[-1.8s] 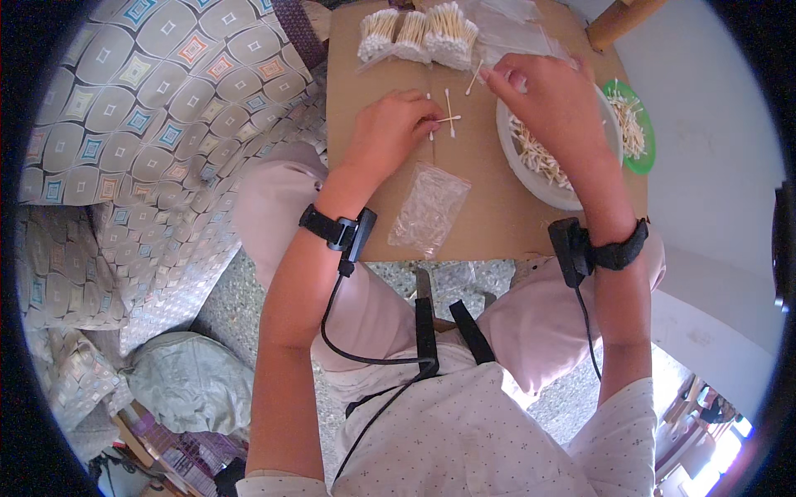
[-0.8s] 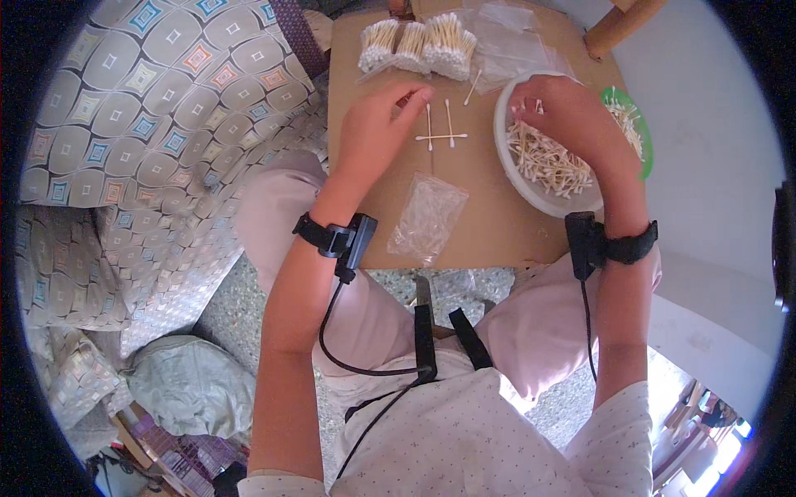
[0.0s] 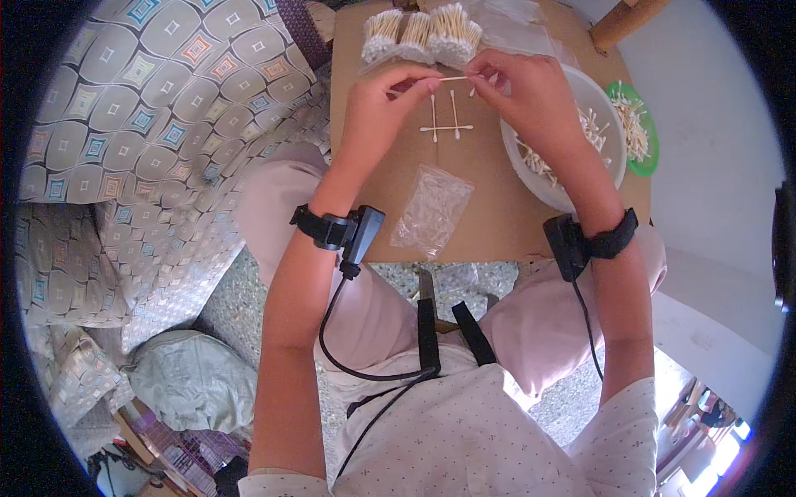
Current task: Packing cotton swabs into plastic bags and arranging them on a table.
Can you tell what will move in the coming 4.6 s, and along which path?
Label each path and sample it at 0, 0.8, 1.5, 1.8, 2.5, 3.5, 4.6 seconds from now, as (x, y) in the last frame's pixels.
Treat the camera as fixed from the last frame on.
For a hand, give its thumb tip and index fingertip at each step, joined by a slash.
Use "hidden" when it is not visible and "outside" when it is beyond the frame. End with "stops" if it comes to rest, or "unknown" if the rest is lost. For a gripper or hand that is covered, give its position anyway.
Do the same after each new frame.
wooden cotton swab: (454, 78) (447, 109) stops
wooden cotton swab: hidden hidden hidden hidden hidden (454, 87) (438, 101)
left hand: (436, 89)/(437, 81) (431, 113)/(428, 106) (430, 111)/(426, 105) (431, 113)/(426, 105) (425, 99)/(418, 94) (458, 105)/(456, 95) (442, 107)/(436, 93)
right hand: (476, 84)/(476, 76) (475, 104)/(477, 105) (471, 100)/(470, 101) (490, 91)/(489, 80) (546, 108)/(544, 100) (458, 80)/(452, 66) (452, 64)/(453, 30)

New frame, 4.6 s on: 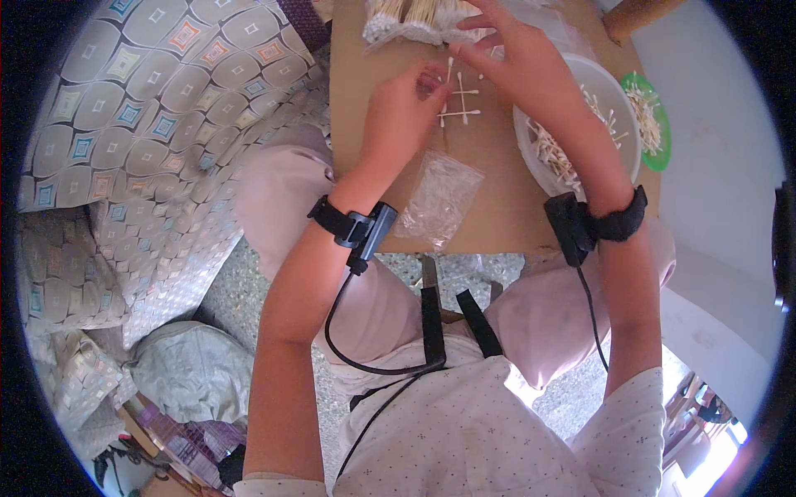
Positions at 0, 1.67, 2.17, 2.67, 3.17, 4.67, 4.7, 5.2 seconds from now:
wooden cotton swab: (446, 84) (454, 103) stops
wooden cotton swab: hidden hidden hidden (574, 70) (492, 79) (462, 98) (461, 98) (469, 101)
left hand: (449, 91)/(443, 76) (431, 60)/(426, 53) (436, 77)/(434, 66) (438, 75)/(436, 68) (468, 77)/(472, 65) (455, 76)/(451, 70) stops
right hand: (461, 46)/(462, 9) (568, 101)/(558, 83) (564, 93)/(561, 89) (565, 84)/(567, 73) (475, 61)/(475, 48) (487, 46)/(480, 33) (486, 47)/(479, 35) (496, 47)/(490, 42)

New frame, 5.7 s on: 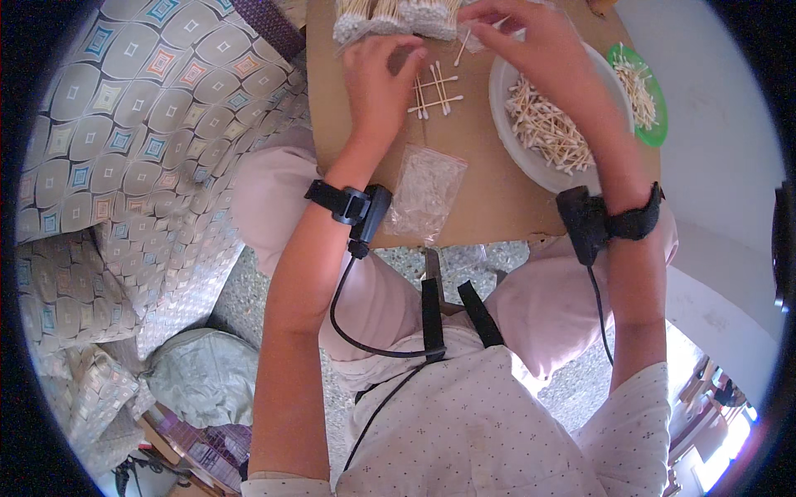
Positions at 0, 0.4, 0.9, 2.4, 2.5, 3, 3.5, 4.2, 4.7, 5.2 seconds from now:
wooden cotton swab: hidden hidden hidden (469, 51) (463, 55) (428, 84) (433, 86) (433, 91) stops
left hand: (422, 57)/(415, 48) (405, 46)/(403, 42) (405, 46)/(407, 42) (457, 72)/(456, 54) (449, 75)/(450, 64) (405, 98)/(402, 90) (415, 101)/(413, 91) (415, 103)/(412, 93) (414, 102)/(412, 92) (360, 51)/(358, 39)
right hand: (477, 28)/(475, 21) (536, 94)/(522, 74) (534, 96)/(533, 82) (486, 44)/(487, 44) (470, 57)/(470, 57) (455, 81)/(456, 79) (458, 77)/(457, 66) (462, 82)/(466, 80) (467, 38)/(472, 35) (561, 93)/(547, 68)

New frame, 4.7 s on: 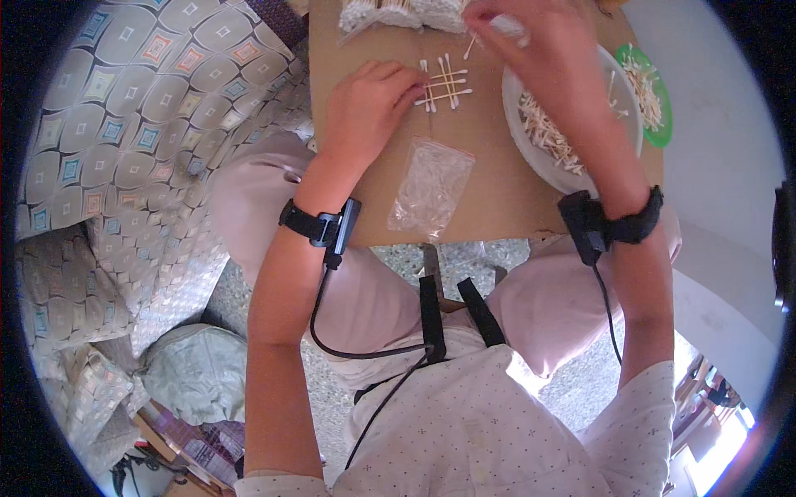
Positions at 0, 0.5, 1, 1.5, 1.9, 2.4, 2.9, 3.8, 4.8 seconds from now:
wooden cotton swab: hidden hidden (551, 69) (557, 50) (558, 32) (469, 27) (443, 59) (440, 80) (439, 88)
left hand: (421, 94)/(419, 84) (367, 38)/(366, 26) (370, 39)/(326, 5) (355, 47)/(352, 12) (367, 48)/(377, 16) (434, 73)/(432, 35) (423, 75)/(421, 62) (415, 81)/(421, 71) (409, 67)/(415, 56)
right hand: (481, 30)/(486, 28) (571, 91)/(558, 65) (560, 78)/(562, 67) (558, 55)/(565, 48) (560, 39)/(571, 47) (509, 19)/(512, 23) (475, 58)/(478, 55) (473, 83)/(478, 77) (479, 61)/(484, 59)

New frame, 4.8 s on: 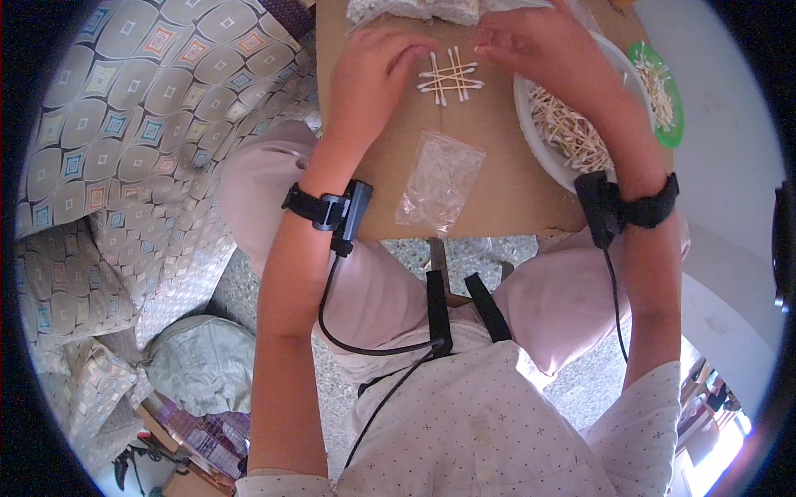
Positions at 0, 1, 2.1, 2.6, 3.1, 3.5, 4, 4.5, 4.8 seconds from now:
wooden cotton swab: (455, 75) (455, 75) (455, 75) (455, 75) (455, 75) (437, 82) (446, 81) (466, 72) (466, 72)
wooden cotton swab: (446, 77) (445, 56) (390, 51) (362, 31) stops
wooden cotton swab: (453, 78) (453, 78) (448, 80) (441, 83) (444, 66) (406, 49) (398, 43) (406, 46) (420, 52)
left hand: (419, 59)/(426, 48) (429, 67)/(427, 56) (411, 79)/(404, 68) (415, 81)/(411, 73) (414, 75)/(409, 70) (388, 64)/(381, 58) (385, 57)/(374, 51) (391, 59)/(379, 53) (399, 65)/(392, 61)
right hand: (492, 54)/(496, 52) (493, 77)/(493, 65) (486, 59)/(498, 62) (484, 57)/(499, 59) (470, 70)/(483, 67) (441, 99)/(469, 81) (456, 95)/(472, 83) (483, 81)/(496, 77) (482, 87)/(493, 77)

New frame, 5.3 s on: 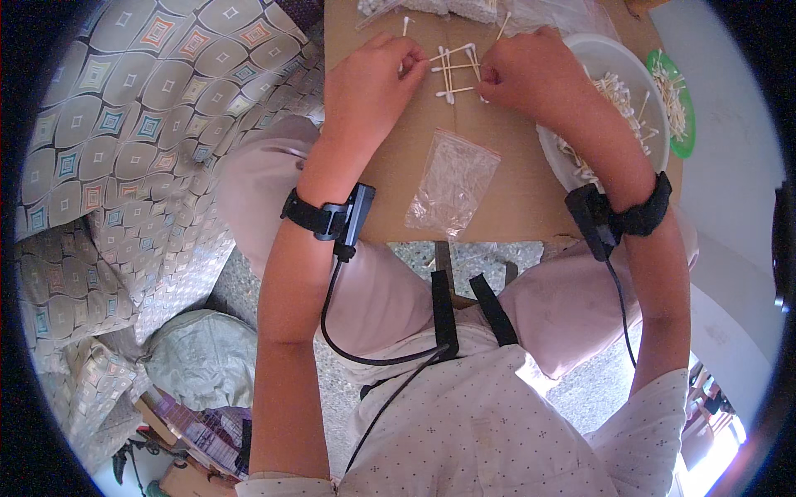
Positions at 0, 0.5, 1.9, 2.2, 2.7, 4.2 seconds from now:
left hand: (421, 66)/(413, 62) (425, 65)/(416, 60) (443, 79)/(436, 71) (447, 78)/(438, 69) (446, 82)/(437, 76) (437, 80)/(433, 71)
right hand: (488, 87)/(503, 81) (484, 73)/(501, 69) (506, 70)/(518, 68) (499, 67)/(509, 62) (499, 73)/(506, 67) (509, 73)/(519, 72)

